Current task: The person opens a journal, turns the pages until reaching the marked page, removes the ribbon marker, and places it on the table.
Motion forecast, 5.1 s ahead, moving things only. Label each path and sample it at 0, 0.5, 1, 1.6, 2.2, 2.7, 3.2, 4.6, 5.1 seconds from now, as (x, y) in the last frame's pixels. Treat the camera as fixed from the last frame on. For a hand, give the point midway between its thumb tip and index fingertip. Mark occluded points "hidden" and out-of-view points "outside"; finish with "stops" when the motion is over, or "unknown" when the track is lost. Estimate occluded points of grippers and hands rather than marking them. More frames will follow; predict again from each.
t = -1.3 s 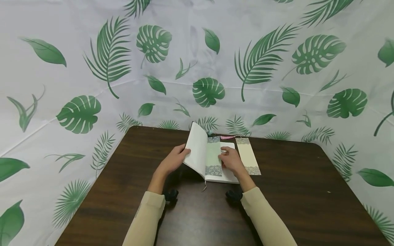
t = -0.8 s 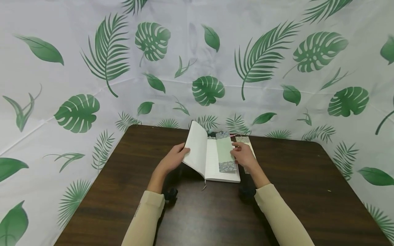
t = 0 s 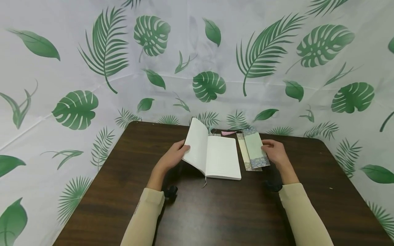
pale green bookmark with blue ends: (255, 147) (265, 150) (266, 151) stops
right hand: (264, 143) (275, 146) (277, 149) (264, 140) (228, 146) (212, 165) (220, 168) (232, 147) (213, 162)

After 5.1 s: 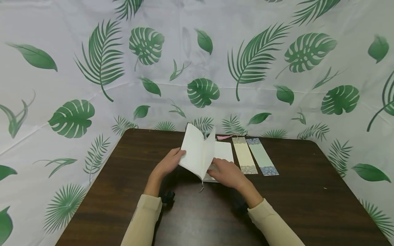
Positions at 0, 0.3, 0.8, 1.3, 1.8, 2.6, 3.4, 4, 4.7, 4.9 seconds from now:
right hand: (209, 166) (204, 169) (202, 169) (210, 172) (215, 173) (224, 177) (227, 154) (205, 166) (203, 169) (207, 172)

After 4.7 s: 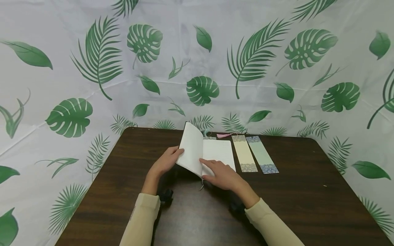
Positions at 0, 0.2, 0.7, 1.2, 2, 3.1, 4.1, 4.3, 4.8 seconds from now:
right hand: (203, 168) (207, 170) (216, 172) (216, 171) (219, 172) (221, 168) (198, 167) (196, 169) (203, 168)

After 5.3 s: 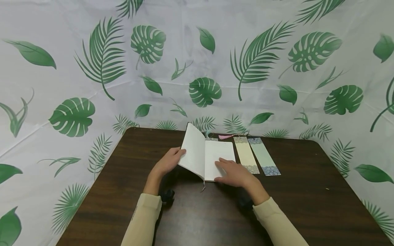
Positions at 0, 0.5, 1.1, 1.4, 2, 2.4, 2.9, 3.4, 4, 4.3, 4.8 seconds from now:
right hand: (217, 171) (220, 172) (221, 171) (228, 168) (223, 154) (217, 153) (199, 169) (199, 171) (211, 173) (217, 172) (218, 174)

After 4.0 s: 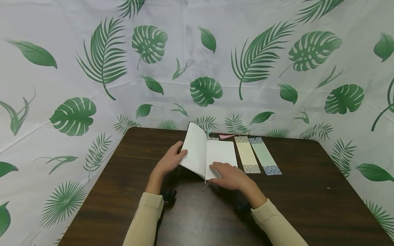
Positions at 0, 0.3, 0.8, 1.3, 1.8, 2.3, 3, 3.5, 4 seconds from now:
right hand: (212, 173) (218, 171) (219, 174) (225, 176) (225, 168) (224, 149) (202, 167) (207, 163) (223, 155)

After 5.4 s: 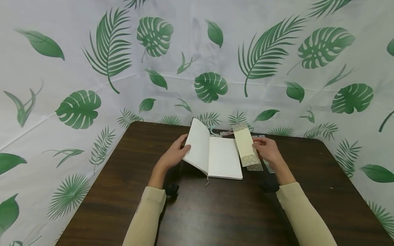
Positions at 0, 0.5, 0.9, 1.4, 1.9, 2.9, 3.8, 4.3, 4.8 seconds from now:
pale yellow bookmark with patterned ends: (246, 145) (274, 144) (285, 151) (283, 153) stops
right hand: (254, 141) (283, 140) (296, 148) (288, 144) (234, 152) (220, 170) (224, 171) (235, 163) (224, 156)

